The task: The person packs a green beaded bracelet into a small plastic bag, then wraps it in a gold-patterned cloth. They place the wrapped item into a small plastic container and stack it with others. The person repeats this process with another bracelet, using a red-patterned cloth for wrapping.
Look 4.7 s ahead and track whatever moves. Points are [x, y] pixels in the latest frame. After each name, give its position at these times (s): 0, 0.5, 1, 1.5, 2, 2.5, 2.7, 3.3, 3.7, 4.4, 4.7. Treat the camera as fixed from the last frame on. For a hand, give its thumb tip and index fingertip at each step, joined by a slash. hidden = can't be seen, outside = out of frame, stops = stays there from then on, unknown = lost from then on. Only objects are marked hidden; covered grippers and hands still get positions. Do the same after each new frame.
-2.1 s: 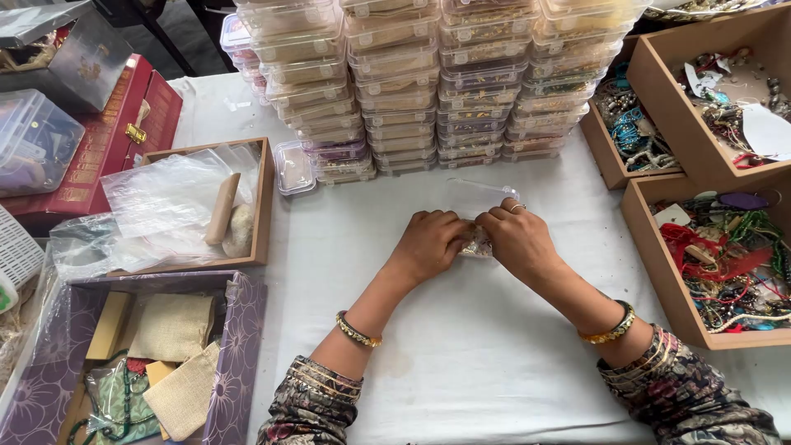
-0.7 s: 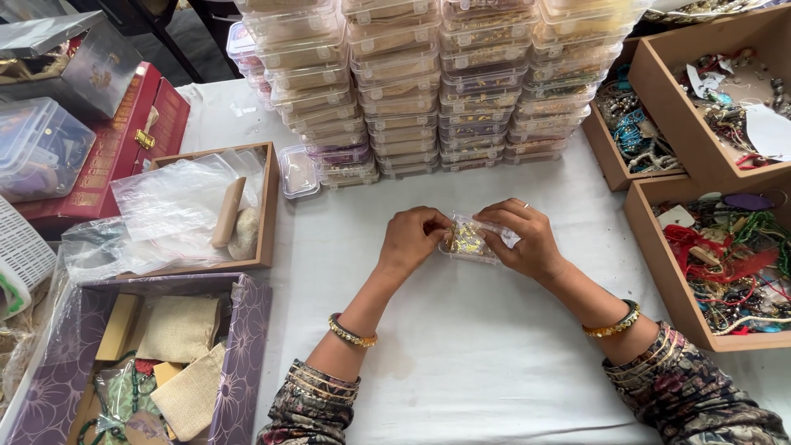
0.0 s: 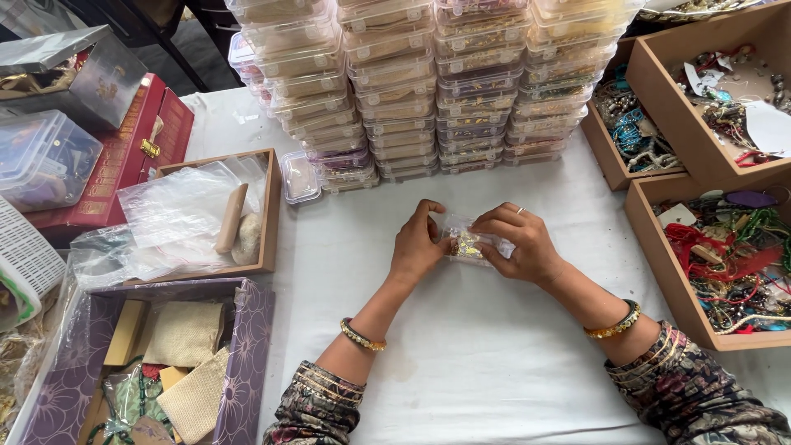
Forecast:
small clear plastic container with gold jewelry: [471, 245] [471, 241] [475, 247] [352, 214] [282, 160] [297, 167] [298, 167] [409, 177] outside outside outside
left hand: [454, 242]/[440, 213] [455, 262]/[456, 236] [458, 271]/[465, 222] [354, 231]/[342, 204] [305, 171]/[261, 166] [328, 194]/[290, 171] [334, 193]/[296, 167] [388, 210]/[373, 145] [494, 256]/[475, 188] [484, 291]/[490, 242] [485, 289]/[493, 242]
right hand: [479, 245]/[474, 231] [479, 270]/[471, 249] [496, 281]/[459, 240] [485, 261]/[472, 213] [483, 259]/[472, 231] [481, 257]/[470, 231] [479, 258]/[471, 235] [483, 228]/[494, 185] outside outside outside/[784, 46]

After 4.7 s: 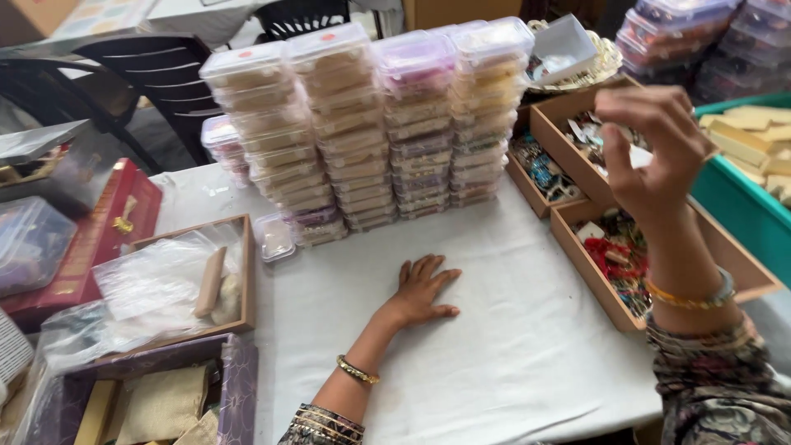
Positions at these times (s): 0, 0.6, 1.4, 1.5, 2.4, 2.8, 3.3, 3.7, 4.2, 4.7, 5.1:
green beaded bracelet strand: hidden hidden [655, 221] [678, 201] [437, 295] [437, 297] [459, 292] [421, 270] [448, 263] [429, 290] [451, 273]
left hand: [458, 314]/[458, 272] [456, 305]/[454, 269] [456, 303]/[453, 269] [456, 302]/[454, 267] [444, 279]/[443, 277] [419, 285]/[425, 268] [461, 267]/[466, 241] [385, 235]/[385, 221] [430, 260]/[437, 270] [404, 250]/[413, 266] [454, 279]/[450, 277]
right hand: [625, 114]/[613, 101] [648, 251]/[640, 229] [671, 213]/[678, 207] [701, 178]/[706, 178] [636, 237]/[622, 225] [725, 283]/[717, 271] [460, 306]/[451, 239] [456, 289]/[443, 290] [465, 271]/[461, 266] [444, 300]/[439, 299] [463, 277]/[464, 270]

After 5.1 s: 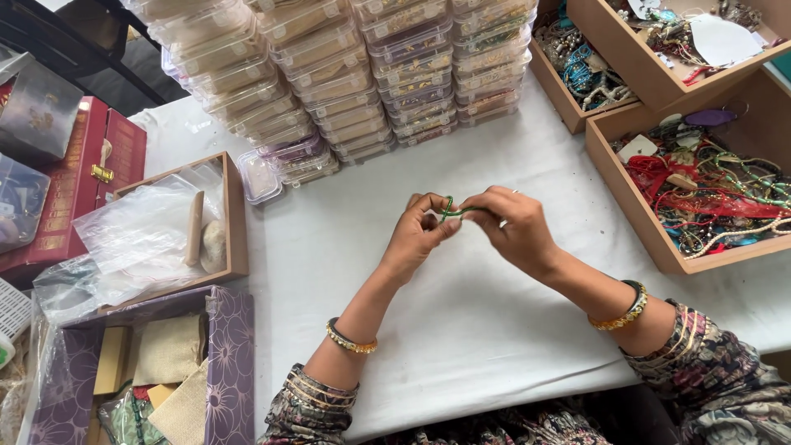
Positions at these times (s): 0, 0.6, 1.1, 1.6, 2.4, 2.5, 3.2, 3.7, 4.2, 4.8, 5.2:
green beaded bracelet strand: [452, 210] [428, 207] [454, 224] [453, 216] [438, 221] [443, 225] [471, 231] [448, 229] [446, 221] [449, 230] [452, 223]
left hand: [456, 216]/[453, 214] [401, 189]/[415, 197] [447, 212]/[460, 221] [449, 210]/[459, 222] [423, 197]/[435, 218] [436, 202]/[447, 225] [464, 231]/[467, 233] [462, 228]/[461, 232] [459, 233]/[453, 203] [437, 220]/[450, 203] [453, 244]/[458, 185]
right hand: [465, 215]/[466, 207] [455, 231]/[456, 224] [461, 226]/[461, 218] [472, 206]/[470, 193] [456, 234]/[461, 231] [455, 238]/[459, 237] [461, 243]/[439, 210] [455, 237]/[443, 214] [459, 228]/[454, 217] [455, 226]/[447, 223] [464, 219]/[450, 207]

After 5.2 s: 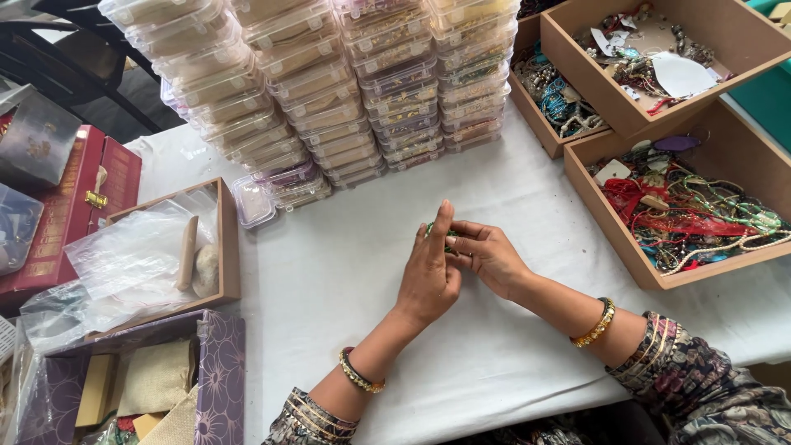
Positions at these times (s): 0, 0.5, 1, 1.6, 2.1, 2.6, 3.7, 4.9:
green beaded bracelet strand: [442, 240] [447, 235] [447, 247] [449, 253] [443, 243] [447, 260] [431, 260] [429, 273]
left hand: [444, 260]/[447, 203] [444, 245]/[447, 217] [438, 245]/[447, 230] [440, 243]/[450, 224] [417, 258]/[401, 201] outside [135, 288]/[134, 263] [137, 294]/[104, 251]
right hand: [453, 236]/[440, 225] [454, 235]/[442, 226] [454, 232]/[436, 231] [449, 233]/[432, 236] [441, 242]/[429, 233] [441, 258]/[434, 252] [428, 261]/[419, 252] [424, 277]/[413, 268]

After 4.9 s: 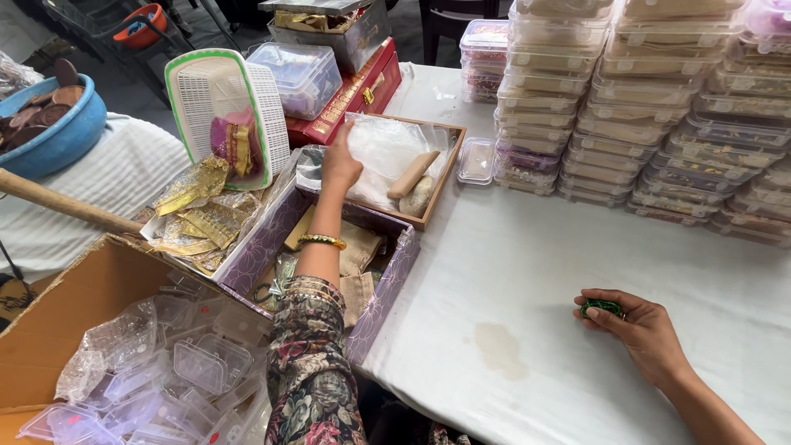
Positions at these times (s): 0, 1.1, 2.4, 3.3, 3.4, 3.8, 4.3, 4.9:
green beaded bracelet strand: [602, 309] [621, 290] [665, 283] [665, 285] [662, 288] [671, 310] [660, 329] [652, 334]
small clear zip bag: hidden hidden [575, 273] [586, 278] [585, 276] [583, 274] [596, 283] [592, 286]
left hand: [352, 167]/[354, 122] [560, 202]/[576, 177] [617, 305]/[627, 273] [615, 330]/[631, 296] [613, 336]/[627, 303] [610, 328]/[634, 306] [614, 332]/[628, 304] [612, 324]/[630, 303]
right hand: [595, 309]/[585, 294] [611, 292]/[606, 275] [650, 277]/[650, 261] [644, 282]/[647, 267] [643, 287]/[643, 271] [651, 308]/[649, 293] [640, 330]/[635, 316] [635, 329]/[637, 327]

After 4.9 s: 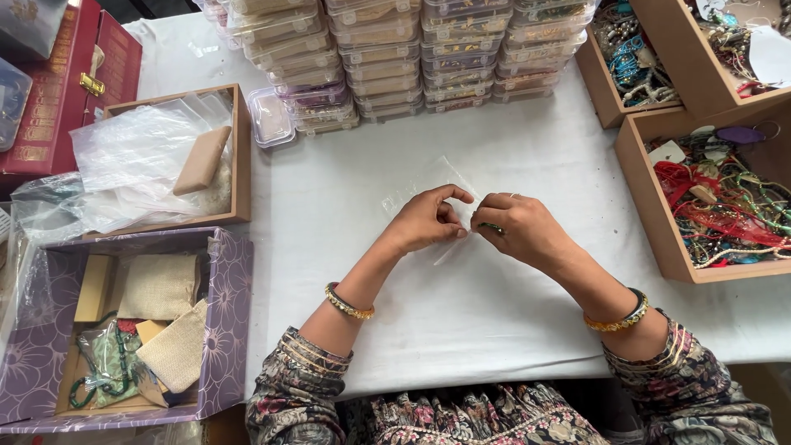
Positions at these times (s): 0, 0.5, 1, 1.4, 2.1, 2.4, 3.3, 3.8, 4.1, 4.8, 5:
green beaded bracelet strand: [491, 227] [479, 212] [475, 217] [483, 206] [494, 213] [486, 227] [477, 203] [461, 207] [495, 194] [506, 204] [494, 191]
small clear zip bag: [431, 208] [430, 207] [432, 195] [433, 202] [457, 191] [468, 200] [474, 193] [477, 187] [476, 180] [481, 189] [477, 180]
left hand: [461, 233]/[468, 206] [462, 230]/[469, 197] [437, 192]/[438, 176] [469, 215]/[466, 191] [465, 215]/[469, 194] [463, 213]/[466, 188] [467, 198]/[464, 162] [446, 173]/[462, 167] [436, 171]/[441, 153] [440, 178]/[432, 175] [446, 180]/[443, 173]
right hand: [478, 230]/[478, 227] [475, 224]/[477, 224] [481, 225]/[477, 228] [476, 218]/[475, 217] [473, 217]/[472, 207] [471, 239]/[472, 224] [496, 196]/[492, 182] [493, 193]/[503, 153] [504, 190]/[513, 185] [515, 175]/[518, 172] [511, 173]/[516, 163]

